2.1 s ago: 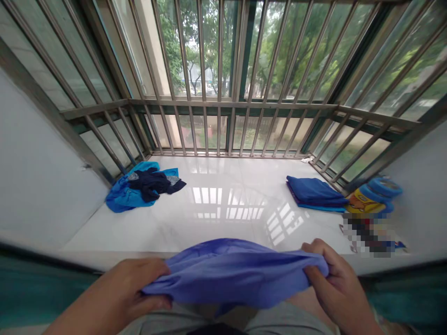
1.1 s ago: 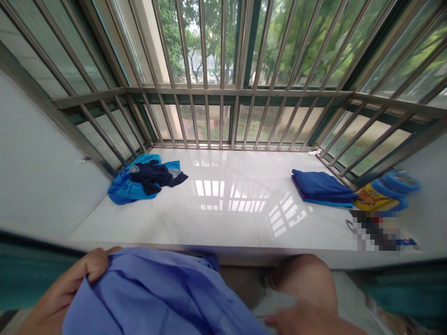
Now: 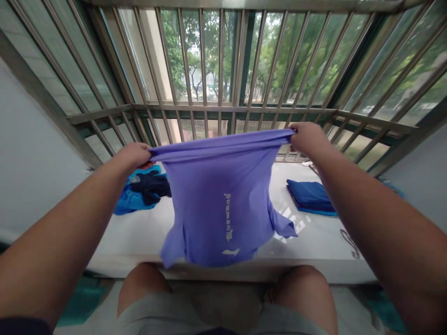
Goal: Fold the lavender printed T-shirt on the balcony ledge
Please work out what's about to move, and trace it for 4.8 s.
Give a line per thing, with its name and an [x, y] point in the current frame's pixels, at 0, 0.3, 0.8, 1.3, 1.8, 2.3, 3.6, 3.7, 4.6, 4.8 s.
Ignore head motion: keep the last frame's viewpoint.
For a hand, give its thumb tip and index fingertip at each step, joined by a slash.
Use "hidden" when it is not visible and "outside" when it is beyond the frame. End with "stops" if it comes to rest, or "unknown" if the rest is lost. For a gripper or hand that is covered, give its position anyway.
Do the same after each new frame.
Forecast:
lavender printed T-shirt: [222, 200] [227, 152] [227, 235] [231, 245] [226, 234] [230, 234] stops
left hand: [154, 155]/[154, 156] [136, 132]/[131, 119] unknown
right hand: [294, 139]/[290, 136] [338, 132]/[335, 115] [297, 293]/[286, 276] [257, 227]/[256, 216] [253, 201]/[254, 194] [265, 191]/[267, 193] [278, 200]/[280, 205] [274, 199]/[280, 202] [266, 218]/[258, 209] [273, 212]/[273, 216]

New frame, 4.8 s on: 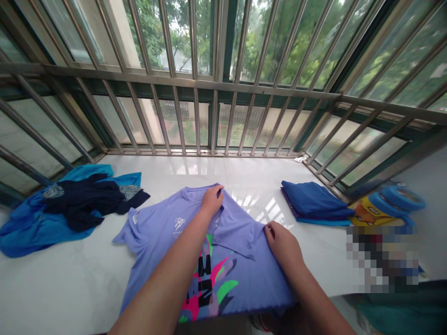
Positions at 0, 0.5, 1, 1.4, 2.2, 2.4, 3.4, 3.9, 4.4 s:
lavender printed T-shirt: [211, 261] [211, 259] [212, 258] [203, 258] [203, 264] [202, 266] [194, 268] [196, 265] [192, 262]
left hand: [221, 193]/[225, 188] [221, 193]/[226, 189] [226, 191]/[229, 185] [147, 214]/[140, 213] [144, 253]/[155, 238] [137, 251]/[148, 245] [128, 259]/[136, 255] [129, 258]/[135, 258] [120, 256]/[129, 256]
right hand: [266, 228]/[266, 231] [241, 249]/[240, 234] [245, 251]/[246, 245] [218, 261]/[216, 255] [188, 242]/[188, 230] [192, 237]/[185, 236] [181, 202]/[185, 205] [191, 195]/[193, 198] [188, 185]/[186, 183]

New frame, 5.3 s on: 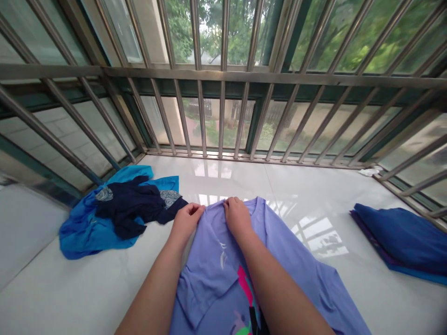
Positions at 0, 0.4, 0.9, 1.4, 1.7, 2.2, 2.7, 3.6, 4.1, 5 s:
lavender printed T-shirt: [244, 284] [241, 288] [241, 294] [245, 320] [255, 324] [252, 307] [260, 310] [253, 307] [253, 309] [253, 304]
left hand: [206, 206]/[204, 212] [205, 206]/[203, 211] [193, 199]/[196, 211] [188, 252]/[184, 239] [167, 238]/[163, 233] [318, 317]/[317, 314] [315, 304]/[316, 305] [323, 315]/[319, 304] [324, 281]/[331, 278] [342, 314]/[335, 271]
right hand: [225, 204]/[226, 205] [210, 240]/[216, 240] [199, 212]/[193, 214] [186, 239]/[180, 220] [242, 286]/[234, 277] [337, 279]/[323, 264] [339, 297]/[323, 278] [320, 288]/[313, 259] [338, 272]/[328, 258] [325, 287]/[315, 259]

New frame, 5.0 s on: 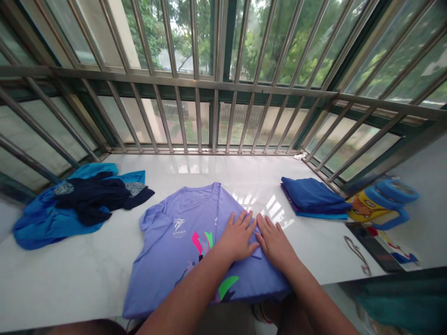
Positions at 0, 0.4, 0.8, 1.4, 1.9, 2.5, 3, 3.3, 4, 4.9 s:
lavender printed T-shirt: [204, 253] [206, 254] [202, 256] [195, 258] [199, 259] [199, 259] [195, 258] [200, 257] stops
left hand: [261, 245]/[260, 220] [167, 229]/[152, 230] unknown
right hand: [257, 234]/[254, 219] [259, 231]/[256, 216] [194, 243]/[190, 238] [187, 209]/[192, 195] [191, 209]/[196, 195] [196, 202]/[194, 191] [193, 206]/[188, 206] [208, 218]/[203, 215] [203, 194]/[198, 188] [204, 225]/[201, 223]

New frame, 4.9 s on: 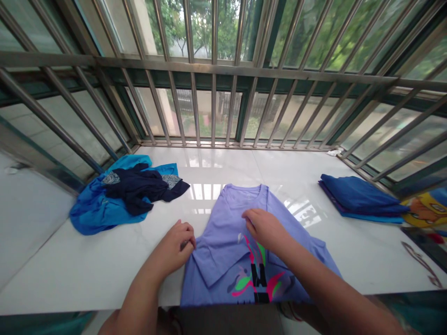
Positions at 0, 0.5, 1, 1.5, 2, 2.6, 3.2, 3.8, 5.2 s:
lavender printed T-shirt: [251, 256] [253, 259] [251, 252] [253, 251] [252, 252] [254, 250] stops
left hand: [190, 244]/[194, 251] [222, 194]/[220, 197] [218, 187]/[216, 190] [223, 204]/[222, 206] [221, 195]/[216, 195] [218, 189]/[215, 194] [223, 194]/[213, 203] [220, 191]/[213, 199] [213, 228]/[208, 236]
right hand: [248, 221]/[242, 220] [230, 193]/[227, 189] [229, 195]/[226, 190] [230, 195]/[227, 190] [229, 195]/[227, 192] [219, 205]/[224, 206] [221, 208]/[219, 208] [230, 189]/[234, 189] [233, 191]/[231, 191]

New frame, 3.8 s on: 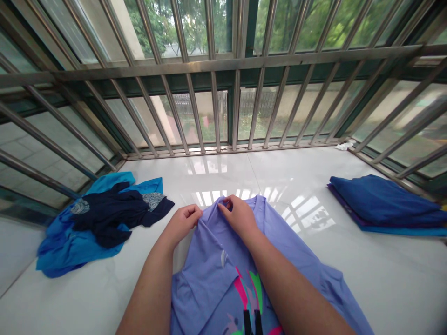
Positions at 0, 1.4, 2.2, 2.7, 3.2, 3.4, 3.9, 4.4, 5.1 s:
left hand: [204, 211]/[197, 220] [194, 262]/[189, 271] [201, 226]/[201, 210] [219, 211]/[220, 199] [209, 208]/[212, 199] [212, 213]/[215, 205] [216, 203]/[213, 201] [209, 199]/[213, 198] [216, 200]/[217, 198]

